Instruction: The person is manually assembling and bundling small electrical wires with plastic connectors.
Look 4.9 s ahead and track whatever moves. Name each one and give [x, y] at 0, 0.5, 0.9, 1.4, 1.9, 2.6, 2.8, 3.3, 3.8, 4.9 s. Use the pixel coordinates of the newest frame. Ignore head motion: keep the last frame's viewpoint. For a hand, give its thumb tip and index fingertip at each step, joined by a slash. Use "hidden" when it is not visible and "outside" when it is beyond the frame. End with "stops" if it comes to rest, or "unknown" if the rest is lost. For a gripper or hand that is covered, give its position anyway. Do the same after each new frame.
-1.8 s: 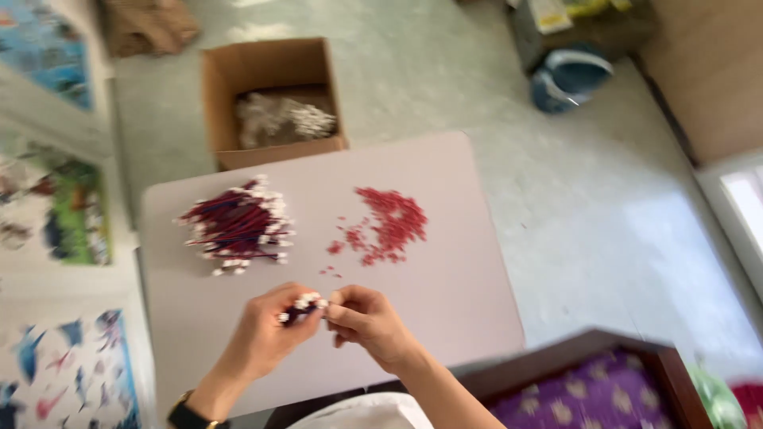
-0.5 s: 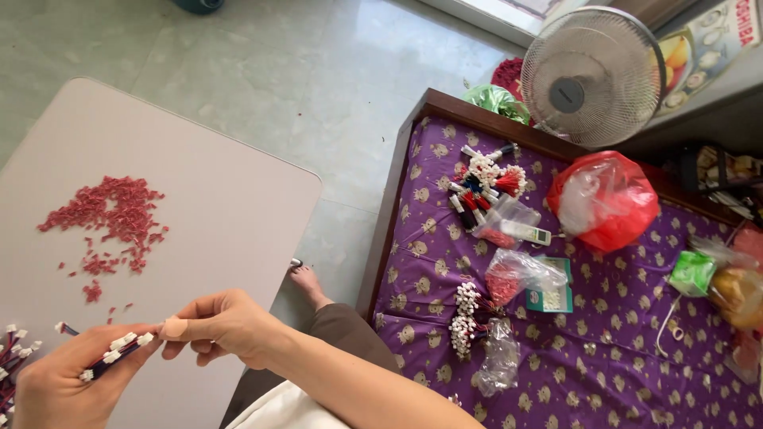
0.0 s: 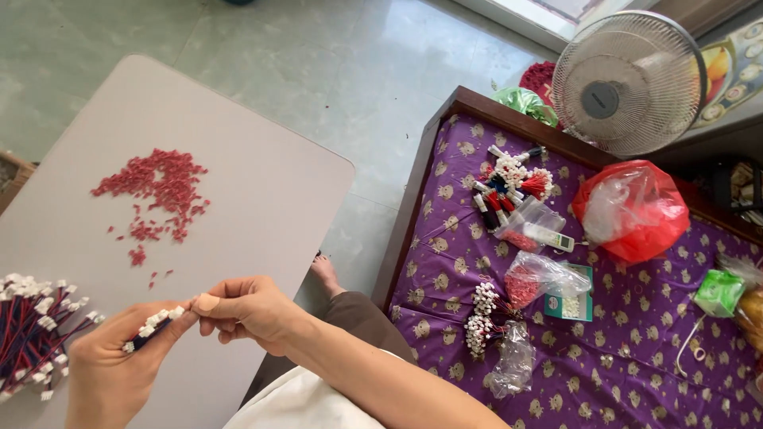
small bunch of wires with white connectors: [155, 328] [160, 341] [147, 331] [179, 318] [208, 306] [177, 274] [139, 272] hidden hidden hidden
large bundle of red and blue wires: [33, 334] [33, 334] [33, 334] [33, 334] [62, 326] outside outside [71, 344] [139, 326] outside
left hand: [189, 320]/[186, 307] [187, 328]/[190, 313] [172, 332]/[173, 324] [174, 319]/[171, 310] [119, 353]/[15, 280] [14, 327]/outside [12, 349]/[1, 339] [88, 348]/[53, 312] [165, 347]/[35, 327] [101, 345]/[142, 323]
right hand: [200, 300]/[201, 310] [208, 299]/[209, 311] [171, 320]/[185, 329] [182, 345]/[193, 346] [174, 318]/[173, 332] [145, 289]/[131, 285] [107, 288]/[93, 276] [70, 335]/[69, 346] [133, 340]/[132, 364] outside

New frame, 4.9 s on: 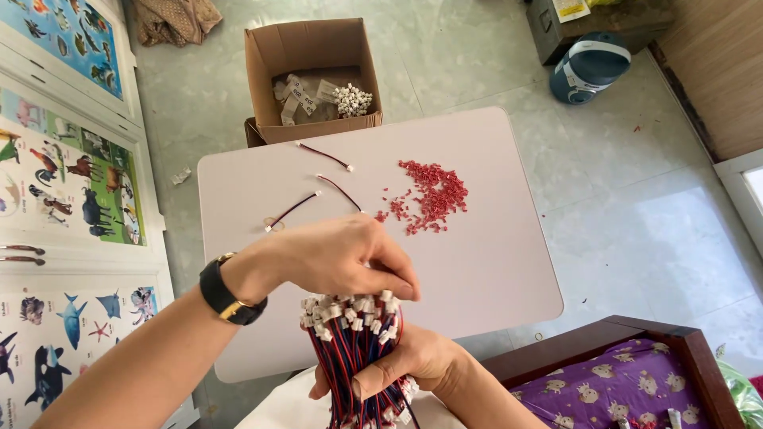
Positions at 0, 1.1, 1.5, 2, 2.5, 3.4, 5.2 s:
large bundle of red and blue wires: [355, 355] [360, 354] [362, 349] [359, 336] [363, 337] [390, 329] hidden
single wire with white connectors: [293, 209] [293, 209] [293, 209] [293, 209] [293, 209] [293, 209] [358, 209]
left hand: [414, 297]/[421, 295] [393, 291]/[379, 279] [396, 270]/[394, 257] [377, 243]/[371, 231] [376, 223]/[375, 212] [381, 286]/[377, 261] [358, 217]/[360, 211]
right hand: [364, 394]/[325, 350] [351, 388]/[327, 354] [348, 385]/[329, 355] [344, 375]/[335, 348] [343, 379]/[342, 354] [375, 341]/[357, 316] unknown

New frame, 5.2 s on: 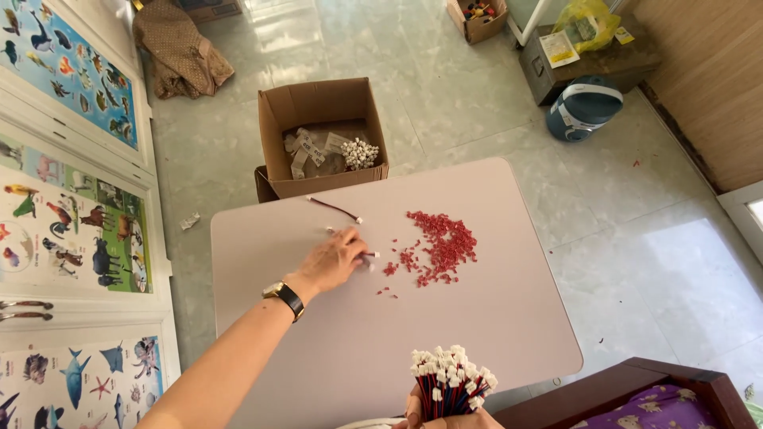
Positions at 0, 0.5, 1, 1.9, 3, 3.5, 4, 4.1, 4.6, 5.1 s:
large bundle of red and blue wires: hidden hidden hidden [404, 357] [395, 424] [415, 379] [429, 348] [418, 343] [426, 346] [411, 363]
yellow rubber band: [281, 283] [281, 283] [281, 283] [281, 283] [281, 283] [281, 283] [316, 314] [324, 321] [370, 362] [368, 313]
single wire with white connectors: [361, 254] [347, 221] hidden hidden hidden hidden hidden hidden hidden hidden
single wire with white connectors: [354, 247] [352, 231] hidden hidden hidden hidden hidden hidden hidden hidden
left hand: [361, 261]/[363, 254] [344, 227]/[346, 217] [349, 224]/[338, 221] [371, 291]/[386, 263] [424, 385]/[446, 396] [358, 285]/[364, 276] [358, 334]/[355, 335] [375, 345]/[372, 342] [334, 360]/[330, 358] [393, 385]/[387, 308]

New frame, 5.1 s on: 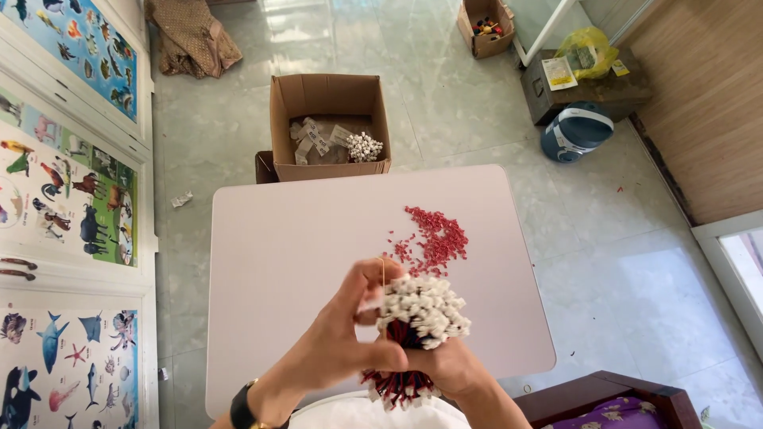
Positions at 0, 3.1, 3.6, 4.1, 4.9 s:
left hand: [401, 349]/[397, 282] outside outside outside outside

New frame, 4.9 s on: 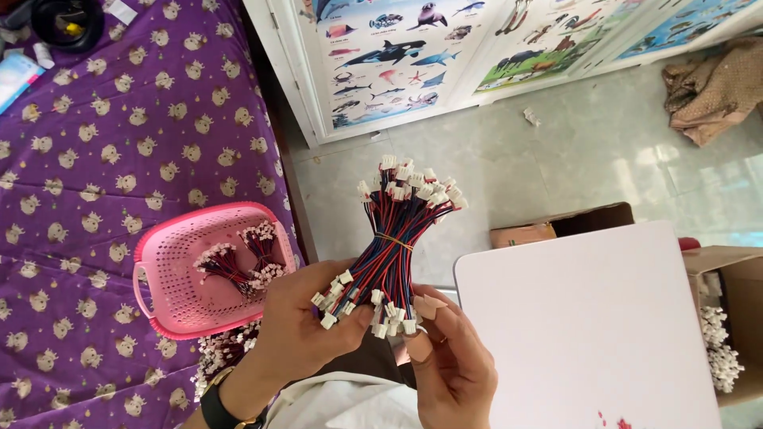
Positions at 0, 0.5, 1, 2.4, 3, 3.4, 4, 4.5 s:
bundle of red and blue wires: [391, 244] [550, 316] [638, 356] [669, 393] [692, 379] [694, 378] [716, 386] outside
bundle of red and blue wires: [244, 265] [244, 265] [233, 239] [727, 227] outside stops
yellow rubber band: [393, 241] [561, 318] [636, 352] [745, 423] outside outside outside outside
left hand: [365, 310]/[362, 268] [267, 252]/[271, 251] [241, 245]/[247, 241] [681, 221]/[696, 208] outside outside [758, 377]/outside outside

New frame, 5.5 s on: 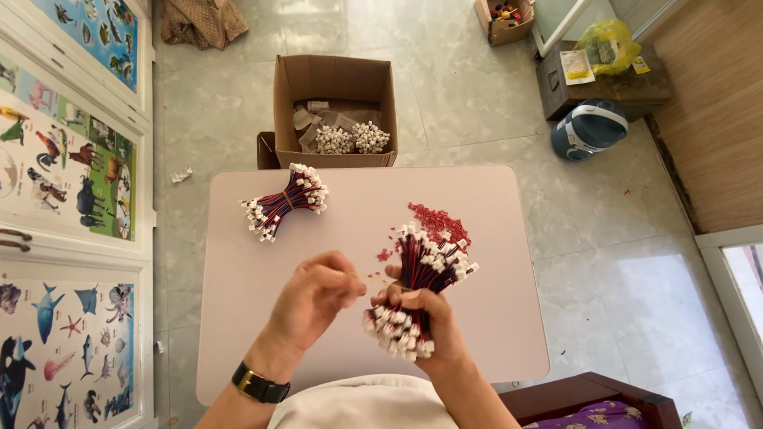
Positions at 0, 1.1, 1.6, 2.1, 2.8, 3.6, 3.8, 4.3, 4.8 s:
bundle of red and blue wires: [418, 290] [385, 319] [383, 317] [391, 304] [370, 297] [318, 290] stops
yellow rubber band: hidden hidden hidden [323, 292] [265, 251] stops
left hand: [347, 274]/[350, 282] [326, 261]/[332, 277] [335, 261]/[334, 300] [320, 253]/[332, 306] [334, 282]/[324, 268] [322, 324]/[330, 251] [319, 294]/[315, 258] [317, 283]/[317, 276] [339, 275]/[335, 272]
right hand: [398, 307]/[384, 274] [374, 334]/[374, 298] [371, 310]/[370, 321] [378, 298]/[367, 295] [349, 297]/[351, 282] [347, 307]/[354, 290] [358, 295]/[358, 288] [364, 287]/[361, 293] [356, 288]/[351, 291]

